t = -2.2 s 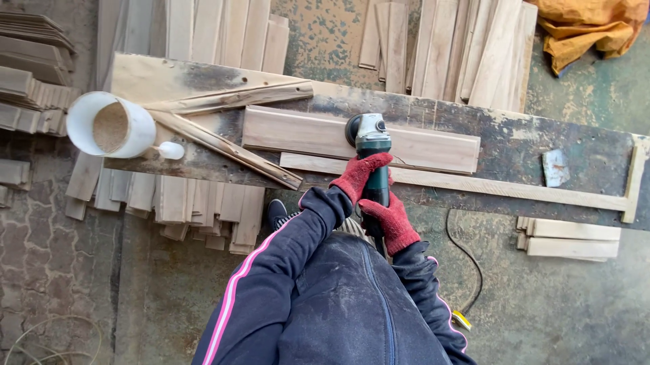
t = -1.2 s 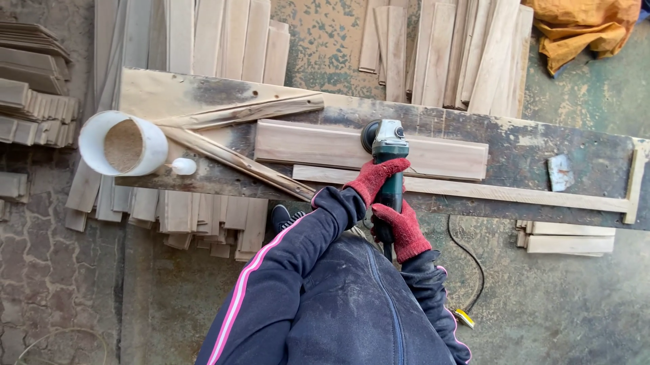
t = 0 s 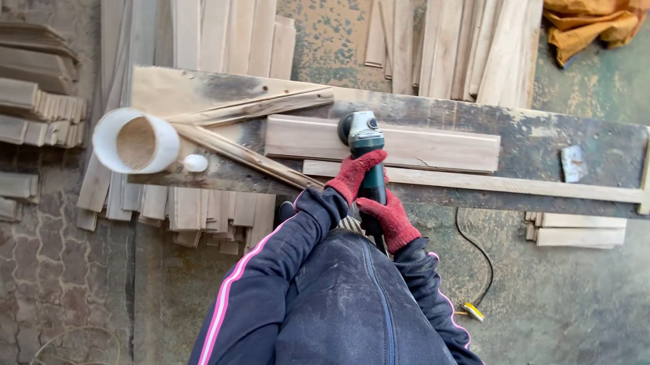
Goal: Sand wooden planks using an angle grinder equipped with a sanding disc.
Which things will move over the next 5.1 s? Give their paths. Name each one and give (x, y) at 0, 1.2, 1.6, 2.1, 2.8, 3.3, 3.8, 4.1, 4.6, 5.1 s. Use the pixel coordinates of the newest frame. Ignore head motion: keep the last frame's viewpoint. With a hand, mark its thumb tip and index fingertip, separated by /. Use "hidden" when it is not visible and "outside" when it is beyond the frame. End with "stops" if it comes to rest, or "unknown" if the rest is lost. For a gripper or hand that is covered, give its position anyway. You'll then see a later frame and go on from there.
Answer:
teal and silver angle grinder: (368, 159) (411, 162) (380, 161) (317, 169) (403, 178) (354, 176) (320, 173) (385, 178) (389, 177) (327, 171)
left hand: (385, 155)/(375, 157) (427, 160)/(415, 162) (396, 156)/(385, 159) (338, 161)/(332, 165) (420, 180)/(407, 178) (372, 172)/(363, 173) (342, 167)/(333, 170) (405, 179)/(394, 177) (409, 176)/(397, 175) (350, 167)/(339, 169)
right hand: (357, 201)/(368, 200) (396, 198)/(402, 201) (371, 204)/(380, 202) (315, 212)/(330, 203) (387, 222)/(396, 218) (347, 224)/(360, 217) (317, 219)/(332, 211) (368, 222)/(378, 218) (375, 222)/(385, 217) (320, 218)/(335, 212)

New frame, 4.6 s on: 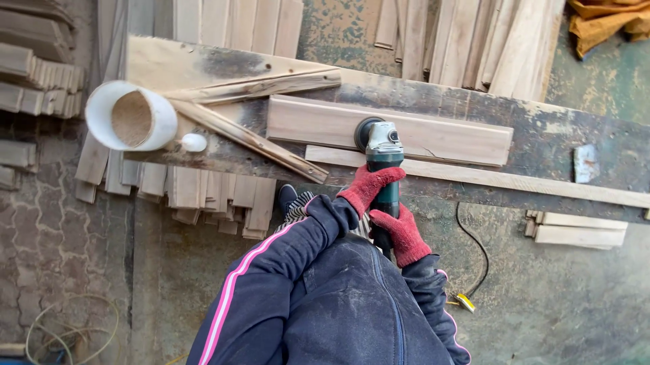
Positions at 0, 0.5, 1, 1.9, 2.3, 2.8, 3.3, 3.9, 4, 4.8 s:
teal and silver angle grinder: (384, 170) (320, 161) (409, 174) (312, 163) (317, 161) (366, 166) (313, 169) (397, 173) (387, 169) (332, 147)
left hand: (405, 171)/(392, 169) (344, 158)/(332, 159) (427, 178)/(415, 174) (334, 157)/(326, 158) (336, 160)/(328, 160) (384, 169)/(376, 165) (336, 166)/(328, 167) (417, 180)/(406, 172) (408, 174)/(397, 167) (350, 144)/(344, 143)
right hand: (366, 216)/(377, 211) (309, 210)/(326, 203) (382, 212)/(391, 210) (305, 207)/(319, 202) (303, 209)/(319, 205) (347, 207)/(357, 207) (306, 214)/(320, 208) (371, 211)/(379, 209) (364, 210)/(372, 208) (318, 194)/(331, 190)

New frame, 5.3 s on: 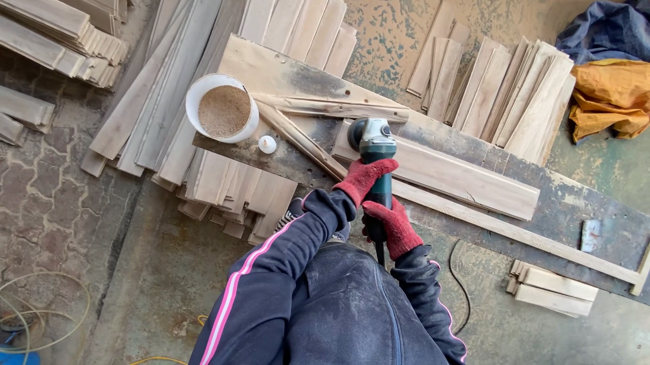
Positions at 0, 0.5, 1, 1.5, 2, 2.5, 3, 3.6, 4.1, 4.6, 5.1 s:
teal and silver angle grinder: (378, 163) (369, 161) (360, 163) (442, 192) (414, 178) (372, 179) (445, 199) (393, 182) (377, 185) (422, 203) (381, 176)
left hand: (399, 164)/(384, 165) (394, 161)/(378, 162) (385, 162)/(370, 165) (460, 198)/(444, 191) (434, 181)/(417, 175) (393, 180)/(379, 178) (465, 207)/(446, 198) (417, 184)/(400, 181) (398, 187)/(383, 184) (438, 212)/(425, 202) (409, 179)/(387, 177)
right hand: (364, 205)/(371, 204) (358, 205)/(367, 202) (351, 206)/(361, 205) (417, 219)/(420, 219) (393, 215)/(399, 213) (362, 223)/(371, 220) (416, 227)/(420, 227) (377, 222)/(384, 221) (360, 225)/(369, 224) (392, 232)/(398, 233) (369, 215)/(377, 214)

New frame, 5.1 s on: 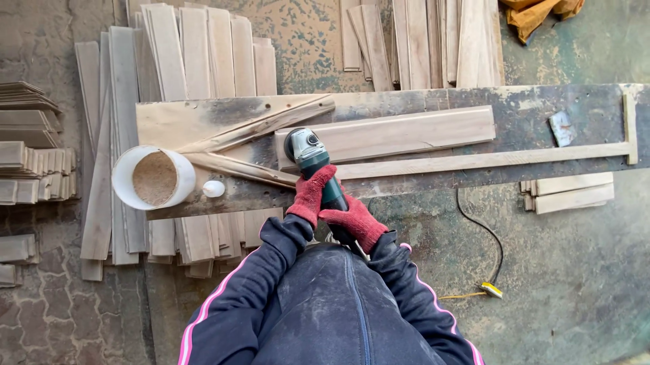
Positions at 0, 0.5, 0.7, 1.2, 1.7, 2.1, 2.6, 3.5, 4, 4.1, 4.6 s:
teal and silver angle grinder: (319, 172) (402, 146) (434, 145) (390, 154) (389, 161) (400, 157) (312, 172) (412, 163) (331, 182) (317, 183) (399, 178)
left hand: (344, 164)/(329, 169) (422, 145)/(404, 143) (457, 145)/(437, 144) (406, 152)/(391, 152) (408, 158)/(390, 156) (423, 155)/(406, 154) (323, 163)/(317, 170) (435, 162)/(414, 161) (357, 170)/(337, 177) (333, 174)/(321, 180) (420, 175)/(402, 172)
right hand: (321, 214)/(333, 209) (395, 187)/(401, 186) (427, 182)/(430, 184) (387, 195)/(393, 191) (389, 203)/(395, 197) (392, 201)/(398, 196) (325, 215)/(333, 201) (405, 208)/(411, 200) (340, 229)/(350, 215) (329, 234)/(339, 216) (393, 223)/(400, 215)

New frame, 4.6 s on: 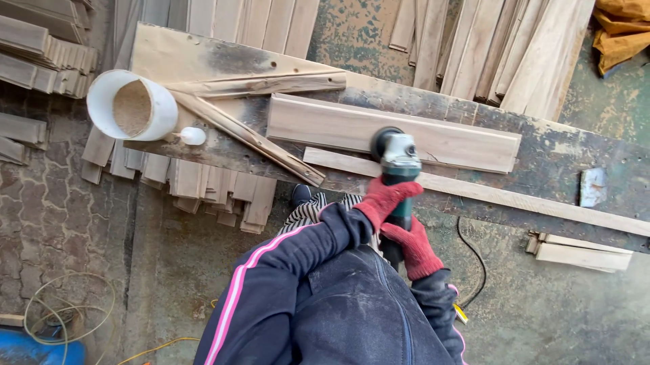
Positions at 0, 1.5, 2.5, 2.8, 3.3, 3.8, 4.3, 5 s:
teal and silver angle grinder: (399, 184) (419, 188) (344, 159) (429, 170) (472, 178) (466, 176) (477, 186) (362, 172)
left hand: (421, 188)/(406, 178) (445, 195)/(428, 184) (356, 155)/(344, 157) (453, 174)/(429, 166) (493, 183)/(471, 174) (490, 182)/(467, 173) (504, 194)/(479, 184) (383, 167)/(365, 171)
right hand: (375, 228)/(387, 221) (394, 230)/(405, 222) (332, 206)/(345, 192) (416, 209)/(425, 203) (453, 215)/(459, 212) (447, 213)/(453, 208) (452, 221)/(459, 217) (360, 219)/(370, 205)

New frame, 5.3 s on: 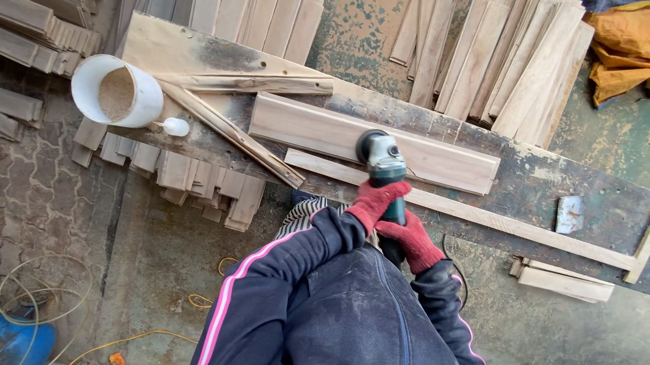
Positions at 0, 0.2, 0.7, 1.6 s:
teal and silver angle grinder: (388, 185) (396, 188) (321, 168) (378, 175)
left hand: (411, 186)/(394, 180) (419, 193)/(401, 186) (339, 160)/(323, 162) (401, 174)/(384, 170)
right hand: (371, 226)/(383, 217) (376, 233)/(388, 225) (319, 212)/(330, 196) (366, 219)/(379, 210)

